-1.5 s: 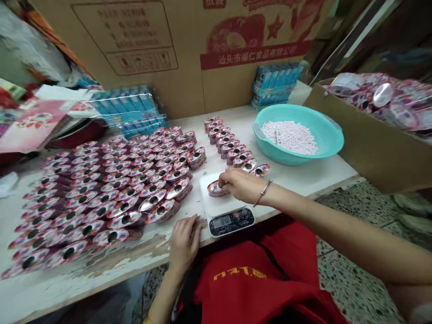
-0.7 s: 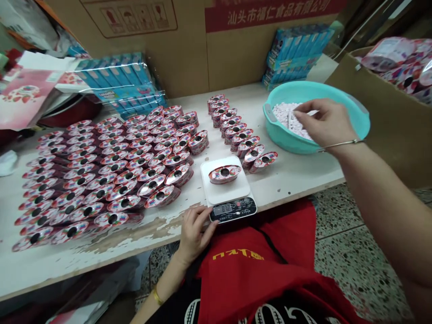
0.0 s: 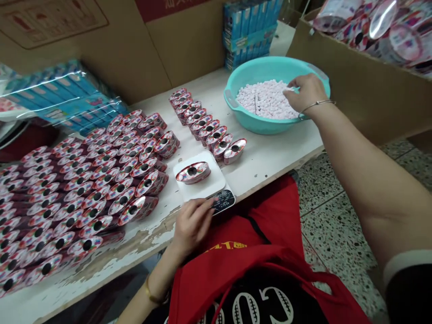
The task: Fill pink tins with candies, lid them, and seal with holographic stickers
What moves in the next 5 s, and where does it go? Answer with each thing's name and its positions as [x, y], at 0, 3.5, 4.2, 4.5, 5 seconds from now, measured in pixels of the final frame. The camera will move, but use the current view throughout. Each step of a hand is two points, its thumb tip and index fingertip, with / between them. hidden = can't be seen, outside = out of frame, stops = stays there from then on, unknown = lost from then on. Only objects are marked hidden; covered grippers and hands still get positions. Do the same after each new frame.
left hand: [209, 211]/[214, 200] [239, 215]/[238, 216] [260, 224]/[259, 229] [175, 190]/[175, 189] [187, 190]/[183, 177]
right hand: [283, 90]/[289, 87] [275, 223]/[270, 222] unknown

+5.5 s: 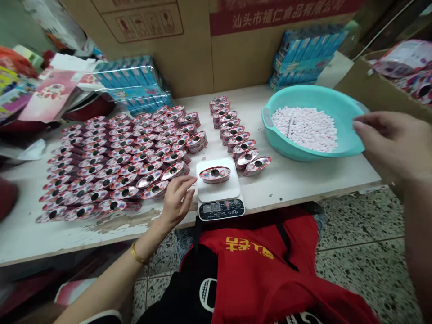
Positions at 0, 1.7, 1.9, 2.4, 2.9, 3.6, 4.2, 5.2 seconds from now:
pink oval tin: [219, 101] hidden [216, 99] [216, 165] [216, 173] stops
right hand: [356, 121]/[358, 121] [312, 116]/[312, 111] [311, 116]/[312, 111] [309, 120]/[312, 117] [246, 161]/[249, 162] [219, 168]/[217, 172] [218, 171]/[214, 172] [214, 162]/[215, 159]

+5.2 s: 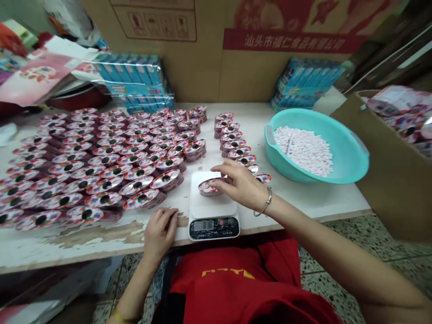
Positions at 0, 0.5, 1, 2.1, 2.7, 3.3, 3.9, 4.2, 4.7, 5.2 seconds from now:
pink oval tin: [211, 187] [211, 190] [211, 190] [211, 190] [211, 190] [211, 190] [211, 190] [211, 190] [211, 190] [205, 112]
left hand: [173, 218]/[176, 213] [174, 219]/[174, 211] [174, 218]/[177, 214] [174, 218]/[177, 214] [174, 218]/[177, 214] [174, 218]/[177, 214] [174, 218]/[177, 214] [175, 218]/[177, 214] [180, 219]/[179, 206] [203, 126]/[202, 110]
right hand: [213, 178]/[213, 175] [294, 159]/[298, 152] unknown

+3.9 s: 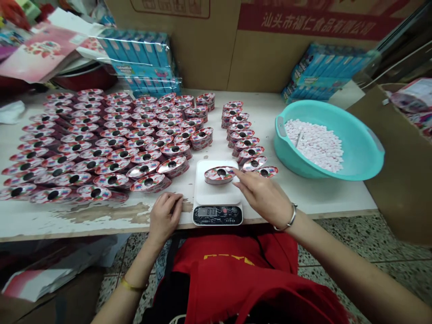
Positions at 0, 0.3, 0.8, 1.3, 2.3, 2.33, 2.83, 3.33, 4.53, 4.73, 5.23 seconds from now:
pink oval tin: [221, 175] [221, 175] [221, 175] [219, 92] [215, 100] stops
pink oval tin: [232, 106] [232, 106] [232, 106] [232, 106] [232, 86] [234, 81] [226, 174] [222, 174] stops
handful of pale pink candies: hidden hidden hidden hidden hidden hidden hidden [339, 149] [257, 156] [252, 164] [285, 159]
left hand: [182, 199]/[184, 196] [182, 199]/[184, 196] [187, 200]/[187, 187] [215, 108]/[216, 90] [230, 86]/[228, 87] [230, 82]/[229, 84] [222, 168]/[223, 171] [186, 199]/[188, 197] [182, 204]/[183, 198] [182, 203]/[183, 198] [184, 202]/[184, 193]
right hand: [237, 180]/[231, 168] [227, 183]/[222, 177] [295, 141]/[293, 146] [323, 146]/[322, 146] [304, 152]/[307, 153] [303, 153]/[307, 153] [307, 153]/[306, 154] [331, 130]/[345, 139] [249, 143]/[246, 146] [249, 156]/[246, 155] [229, 154]/[229, 155]

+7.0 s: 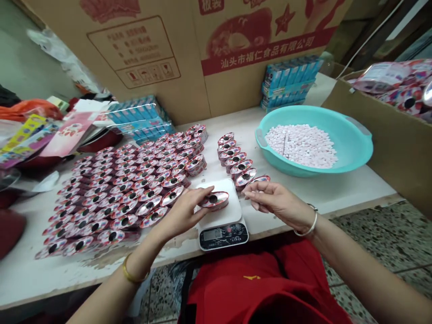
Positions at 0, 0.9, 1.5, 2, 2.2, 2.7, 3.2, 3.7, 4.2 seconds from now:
handful of pale pink candies: hidden hidden hidden [237, 185] [230, 194] [235, 191] [240, 188] [246, 185] hidden
left hand: [208, 206]/[214, 186] [188, 234]/[188, 224] [188, 234]/[188, 225] [188, 233]/[189, 224] [189, 233]/[189, 224] [188, 233]/[188, 224] [188, 233]/[189, 225] [188, 233]/[189, 224] [203, 219]/[194, 201]
right hand: [246, 193]/[245, 196] [211, 198]/[215, 201] [210, 200]/[207, 202] [235, 180]/[234, 179] [224, 187]/[226, 187] [207, 193]/[202, 195] [210, 194]/[199, 194] [240, 170]/[239, 174] [223, 211]/[218, 198]

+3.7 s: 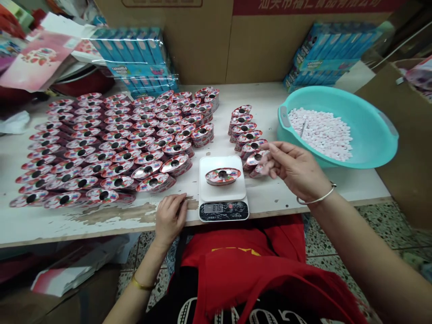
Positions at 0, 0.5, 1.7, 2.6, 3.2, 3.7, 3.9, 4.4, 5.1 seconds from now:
pink oval tin: [223, 176] [222, 175] hidden [221, 107] stops
pink oval tin: [241, 112] [241, 112] [239, 107] [225, 169] stops
handful of pale pink candies: [267, 162] hidden hidden hidden hidden hidden [244, 165] [237, 202] [279, 199]
left hand: [185, 203]/[187, 194] [207, 191]/[201, 171] [238, 107]/[237, 107] [228, 161]/[228, 154] [191, 200]/[192, 192] [191, 200]/[193, 192] [198, 189]/[198, 178] [216, 165]/[214, 170] [203, 153]/[205, 149]
right hand: [268, 144]/[260, 149] [232, 186]/[226, 172] [347, 162]/[325, 165] [333, 133]/[327, 134] [306, 129]/[310, 130] [223, 167]/[225, 169] [237, 157]/[238, 154] [233, 190]/[228, 190] [274, 186]/[270, 187]

